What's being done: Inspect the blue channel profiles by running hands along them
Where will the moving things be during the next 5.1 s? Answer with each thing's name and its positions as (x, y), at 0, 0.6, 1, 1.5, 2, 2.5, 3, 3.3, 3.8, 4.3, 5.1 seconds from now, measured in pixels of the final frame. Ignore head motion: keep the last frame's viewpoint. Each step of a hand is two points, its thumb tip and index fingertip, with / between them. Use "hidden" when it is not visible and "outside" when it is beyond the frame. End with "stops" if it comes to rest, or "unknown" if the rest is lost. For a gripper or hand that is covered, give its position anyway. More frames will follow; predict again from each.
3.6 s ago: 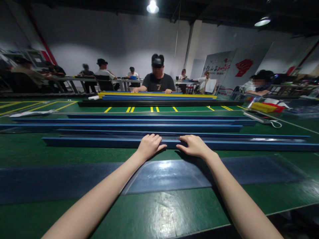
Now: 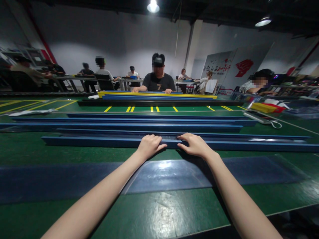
long blue channel profile: (178, 142) (179, 142) (179, 142) (178, 142) (178, 142) (179, 142) (179, 142) (180, 142) (190, 142) stops
right hand: (179, 144)/(177, 139) (179, 144)/(177, 139) (179, 144)/(178, 140) (179, 144)/(179, 141) (180, 143)/(181, 143) (179, 144)/(181, 144) (175, 144)/(176, 144) (176, 143)/(177, 144) (188, 144)/(189, 144) (185, 144)/(188, 143) (184, 143)/(187, 143)

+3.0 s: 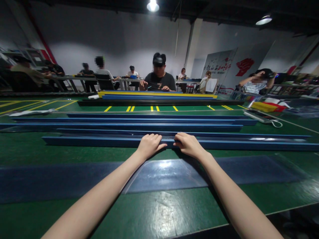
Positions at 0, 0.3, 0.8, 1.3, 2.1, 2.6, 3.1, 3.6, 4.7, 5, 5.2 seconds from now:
long blue channel profile: (179, 141) (180, 141) (190, 141) stops
right hand: (175, 143)/(176, 144) (176, 143)/(177, 143) (188, 143)/(189, 143) (185, 143)/(188, 143) (184, 143)/(187, 143) (183, 143)/(187, 142) (183, 143)/(187, 143) (183, 143)/(186, 142) (183, 143)/(186, 143) (183, 143)/(186, 143) (179, 144)/(183, 143)

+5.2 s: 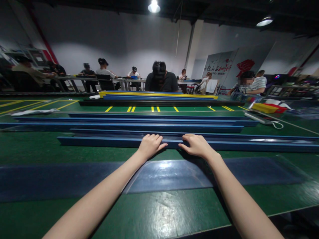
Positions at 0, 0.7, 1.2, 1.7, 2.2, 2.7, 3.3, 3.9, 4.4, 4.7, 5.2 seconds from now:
long blue channel profile: (190, 142) (192, 142) (201, 142) (201, 142) (200, 142) (204, 142) stops
right hand: (180, 144)/(184, 144) (177, 144)/(180, 144) (186, 143)/(189, 144) (181, 144)/(185, 143) (179, 143)/(184, 143) (183, 143)/(188, 144) (182, 144)/(184, 143) (179, 145)/(177, 141) stops

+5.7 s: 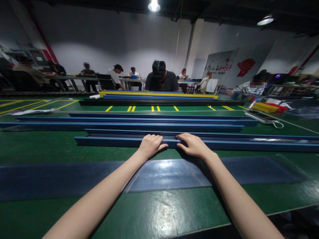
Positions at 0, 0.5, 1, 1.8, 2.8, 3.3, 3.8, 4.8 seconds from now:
right hand: (179, 144)/(176, 139) (178, 144)/(176, 139) (177, 145)/(176, 141) (177, 143)/(178, 142) (177, 143)/(181, 143) stops

